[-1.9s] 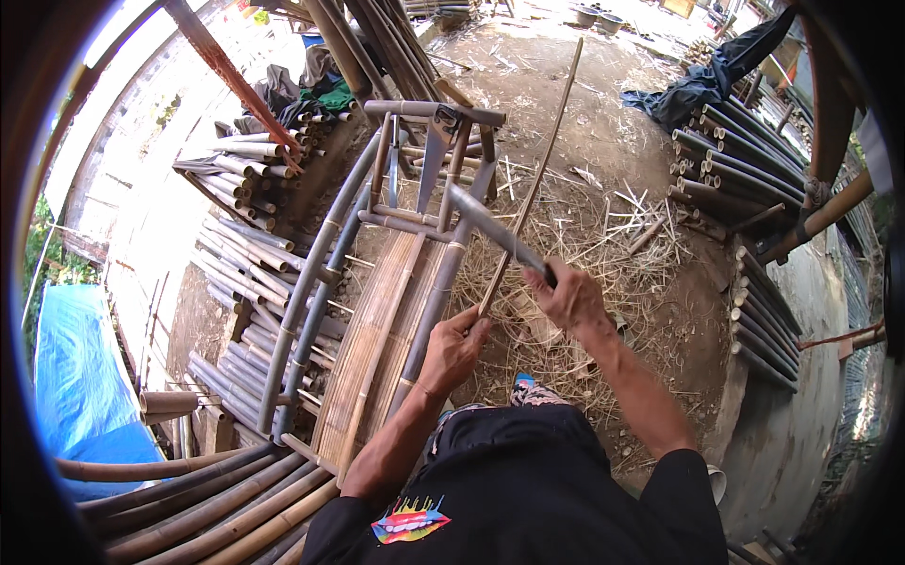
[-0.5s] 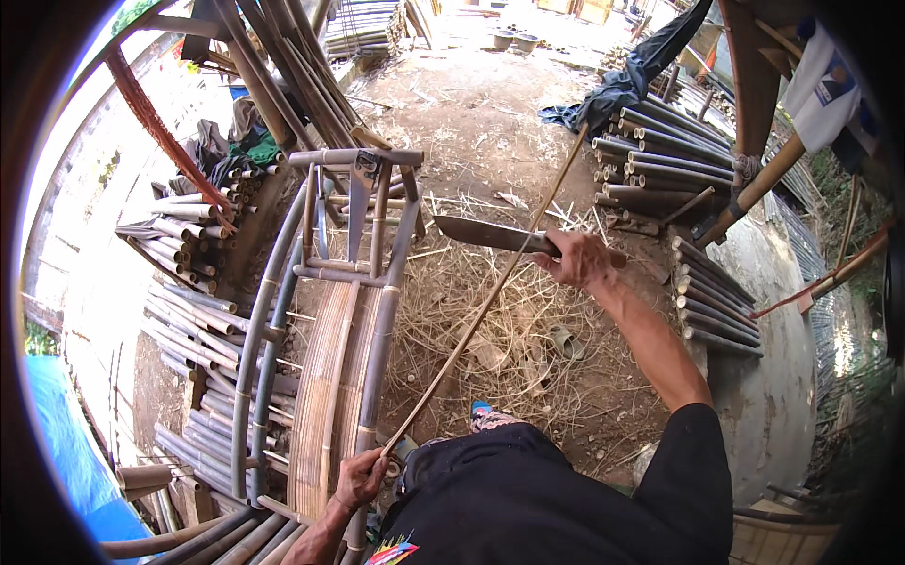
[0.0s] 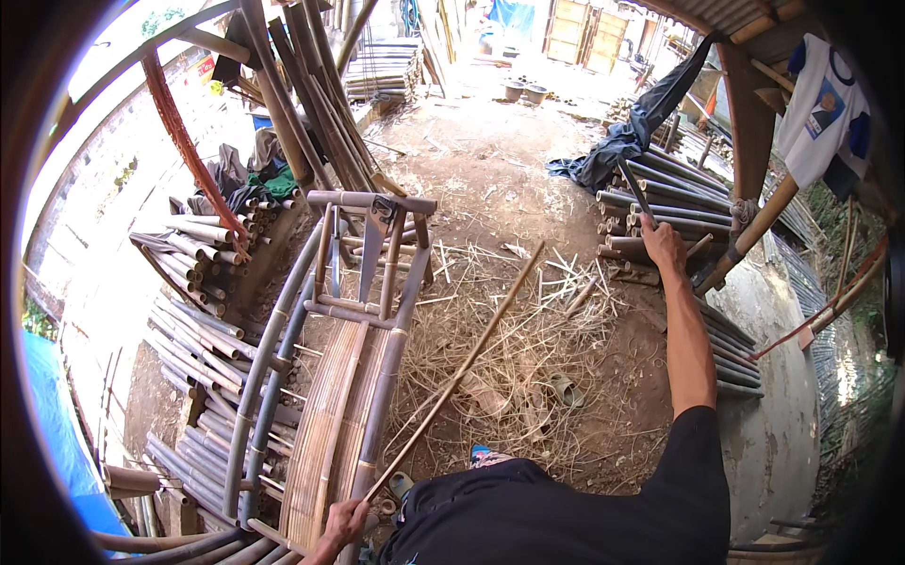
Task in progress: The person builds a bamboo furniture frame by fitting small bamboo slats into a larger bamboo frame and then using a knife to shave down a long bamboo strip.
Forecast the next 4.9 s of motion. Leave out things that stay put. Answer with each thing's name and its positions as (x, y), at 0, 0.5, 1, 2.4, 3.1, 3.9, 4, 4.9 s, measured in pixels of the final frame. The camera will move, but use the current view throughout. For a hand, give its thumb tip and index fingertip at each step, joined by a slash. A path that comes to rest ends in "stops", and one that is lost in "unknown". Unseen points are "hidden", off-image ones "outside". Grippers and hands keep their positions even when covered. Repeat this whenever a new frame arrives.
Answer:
machete with wooden handle: (641, 201) (430, 346) (445, 326) (476, 304) (485, 311) (453, 390) (458, 375) (452, 386)
long thin bamboo strip: (455, 381) (448, 305) (451, 309) (469, 347) (456, 416) (458, 400) stops
left hand: (366, 501)/(367, 509) (428, 358)/(439, 349) (429, 376)/(436, 363) (446, 404)/(450, 387) (432, 495)/(434, 483) (436, 453)/(451, 444) (437, 455)/(451, 446) (450, 434)/(451, 428)
right hand: (640, 214)/(653, 233) (447, 371)/(471, 360) (459, 357)/(477, 363) (496, 341)/(507, 348) (504, 329)/(517, 343) (475, 391)/(490, 385) (477, 381)/(494, 379) (467, 402)/(483, 393)

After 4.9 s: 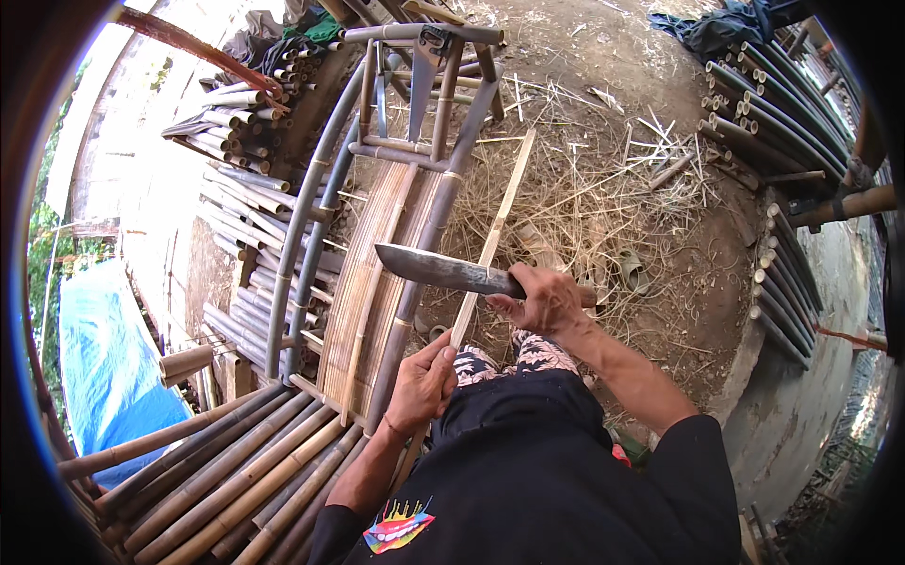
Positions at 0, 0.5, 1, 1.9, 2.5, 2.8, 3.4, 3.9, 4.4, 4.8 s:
machete with wooden handle: (474, 278) (462, 268) (588, 160) (333, 94) (340, 120) (362, 141) (401, 175) (395, 164) (387, 164) (333, 260)
long thin bamboo strip: (472, 297) (469, 308) (437, 306) (403, 255) (406, 259) (400, 285) (410, 288) (413, 291) (406, 294) (406, 294)
left hand: (452, 349)/(462, 333) (424, 344)/(435, 329) (309, 337)/(327, 333) (300, 240)/(317, 253) (319, 244)/(325, 266) (328, 242)/(334, 266) (351, 240)/(352, 265) (375, 246)/(354, 249) (367, 246)/(353, 253) (338, 314)/(333, 322)
right hand: (486, 307)/(515, 291) (482, 277)/(513, 271) (571, 140)/(578, 169) (326, 117)/(337, 120) (334, 130)/(345, 128) (381, 154)/(363, 142) (416, 183)/(406, 173) (407, 162)/(399, 160) (390, 161)/(389, 162) (342, 257)/(331, 257)

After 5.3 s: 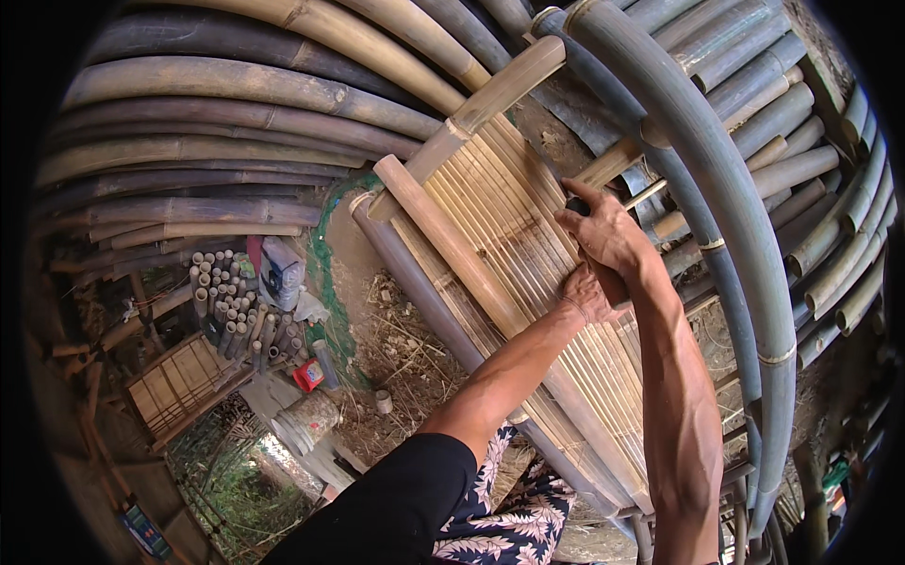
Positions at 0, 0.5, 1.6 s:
machete with wooden handle: (566, 201) (648, 462) (376, 518)
left hand: (628, 286)/(632, 258) (598, 343)/(616, 303) outside
right hand: (569, 216)/(579, 184) (602, 493)/(629, 471) (382, 512)/(377, 515)

